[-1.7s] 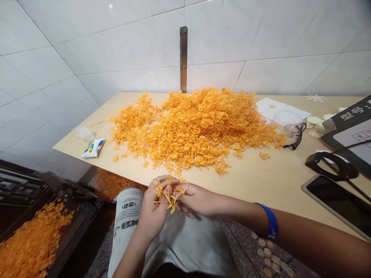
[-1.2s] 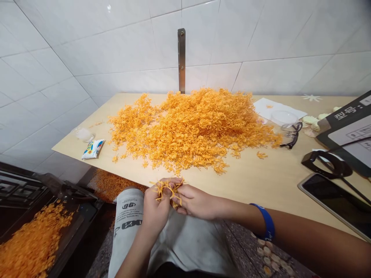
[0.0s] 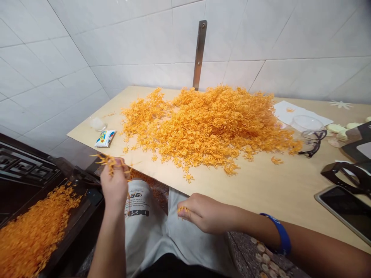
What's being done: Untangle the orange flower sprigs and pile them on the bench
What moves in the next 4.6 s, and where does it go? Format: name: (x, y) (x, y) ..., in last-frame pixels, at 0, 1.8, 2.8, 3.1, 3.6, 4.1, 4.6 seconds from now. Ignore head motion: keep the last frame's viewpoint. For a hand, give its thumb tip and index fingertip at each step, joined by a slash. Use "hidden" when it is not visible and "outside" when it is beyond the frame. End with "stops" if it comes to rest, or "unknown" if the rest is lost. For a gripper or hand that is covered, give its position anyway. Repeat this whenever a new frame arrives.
branched orange flower sprig: hidden hidden (141, 99) (145, 81) (150, 78) (149, 101) (155, 108)
right hand: (178, 211)/(191, 219) (191, 193)/(179, 185) (141, 84)/(138, 87) (154, 65)/(151, 69) (155, 63)/(152, 66) (154, 97)/(156, 99) (160, 110)/(165, 112)

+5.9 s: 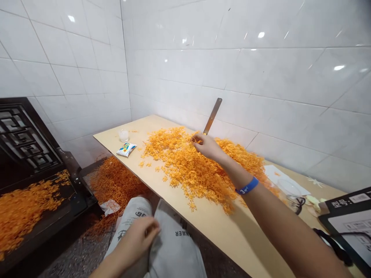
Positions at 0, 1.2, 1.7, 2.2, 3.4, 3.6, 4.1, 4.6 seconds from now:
branched orange flower sprig: (192, 142) (195, 141) (204, 132) (214, 88) (217, 142) (221, 139) (252, 122) (273, 124)
left hand: (158, 225)/(160, 231) (186, 127)/(189, 131) (186, 134)/(185, 133) (176, 152)/(176, 149) (211, 162)/(211, 161) (219, 161)/(219, 166) (225, 166)/(222, 171) (223, 174)/(224, 179)
right hand: (195, 145)/(191, 143) (198, 136)/(200, 147) (204, 129)/(201, 137) (218, 80)/(213, 88) (217, 139)/(210, 145) (223, 134)/(218, 143) (247, 123)/(243, 135) (264, 123)/(263, 134)

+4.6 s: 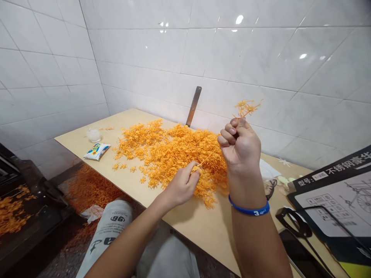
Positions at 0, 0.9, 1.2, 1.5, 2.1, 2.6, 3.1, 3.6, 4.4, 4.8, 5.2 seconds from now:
branched orange flower sprig: (244, 113) (205, 106) (212, 110) (209, 115) (214, 108) (191, 140) (199, 137) (198, 139) (190, 142) (197, 139) (195, 139)
left hand: (198, 171)/(200, 177) (176, 155)/(177, 164) (183, 172)/(184, 183) (187, 166)/(184, 176) (184, 156)/(186, 150) (190, 143)/(190, 141) (189, 142)/(186, 143) (183, 141)/(180, 146) (183, 134)/(185, 139) (172, 138)/(174, 135) (192, 134)/(189, 129)
right hand: (236, 112)/(235, 125) (190, 130)/(184, 143) (203, 127)/(201, 140) (201, 128)/(199, 138) (213, 115)/(210, 124) (192, 140)/(193, 143) (201, 139)/(201, 143) (199, 141)/(200, 145) (189, 146)/(193, 151) (198, 142)/(200, 147) (196, 143)/(194, 146)

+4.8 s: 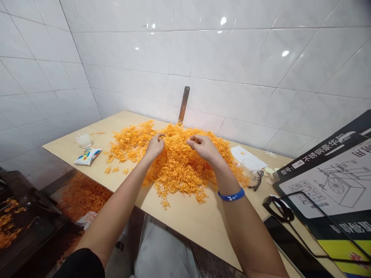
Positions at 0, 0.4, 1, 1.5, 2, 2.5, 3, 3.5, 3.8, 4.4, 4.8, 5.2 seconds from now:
branched orange flower sprig: (185, 138) (183, 138) (179, 140) (177, 143) (177, 144) (183, 139) (176, 141) (175, 144) (176, 143) (181, 141) (211, 130) (195, 141)
left hand: (163, 139)/(165, 135) (181, 134)/(178, 129) (180, 132)/(181, 133) (179, 138)/(179, 142) (163, 134)/(165, 138) (179, 140)/(182, 140) (172, 138)/(171, 133) (172, 136)/(174, 142) (169, 140)/(170, 139) (180, 143)/(181, 136) (179, 152)/(181, 161) (179, 137)/(182, 136)
right hand: (186, 141)/(189, 145) (184, 142)/(183, 145) (176, 143)/(181, 151) (176, 145)/(176, 150) (176, 145)/(180, 152) (180, 139)/(180, 145) (178, 141)/(178, 148) (175, 146)/(178, 153) (179, 142)/(177, 148) (181, 138)/(180, 138) (203, 127)/(202, 135) (179, 144)/(178, 149)

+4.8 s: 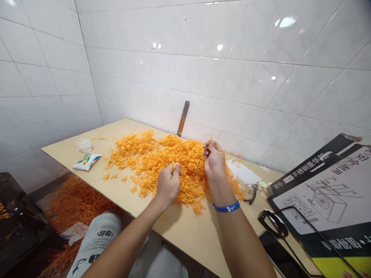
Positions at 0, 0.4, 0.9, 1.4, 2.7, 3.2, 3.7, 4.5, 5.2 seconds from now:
branched orange flower sprig: (210, 142) (195, 151) (192, 143) (179, 170) (191, 144) hidden hidden hidden hidden
tangled bunch of orange flower sprigs: (132, 149) (132, 149) (132, 149) (132, 149) (132, 149) (132, 149) (132, 149) (136, 138) (141, 125)
left hand: (179, 161)/(181, 170) (180, 147)/(183, 146) (97, 116)/(64, 98) (159, 141)/(168, 141) (184, 157)/(184, 155) unknown
right hand: (203, 139)/(201, 146) (180, 153)/(179, 158) (168, 165)/(163, 162) (152, 190)/(165, 201) (199, 140)/(188, 136) (154, 217)/(148, 203) (139, 149)/(140, 148) (151, 98)/(149, 99) (141, 82)/(140, 85)

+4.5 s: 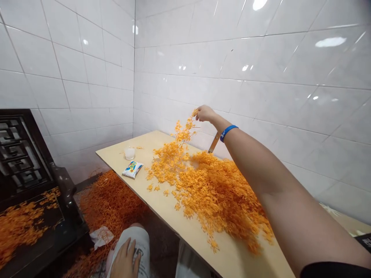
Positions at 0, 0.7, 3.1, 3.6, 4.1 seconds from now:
tangled bunch of orange flower sprigs: (175, 151) (185, 140) hidden hidden (204, 61)
left hand: (137, 252)/(135, 241) (188, 144)/(184, 140) (176, 178)/(170, 169) (186, 82)/(183, 83) (171, 19)/(174, 27)
right hand: (197, 115)/(194, 116) (197, 102)/(196, 104) unknown

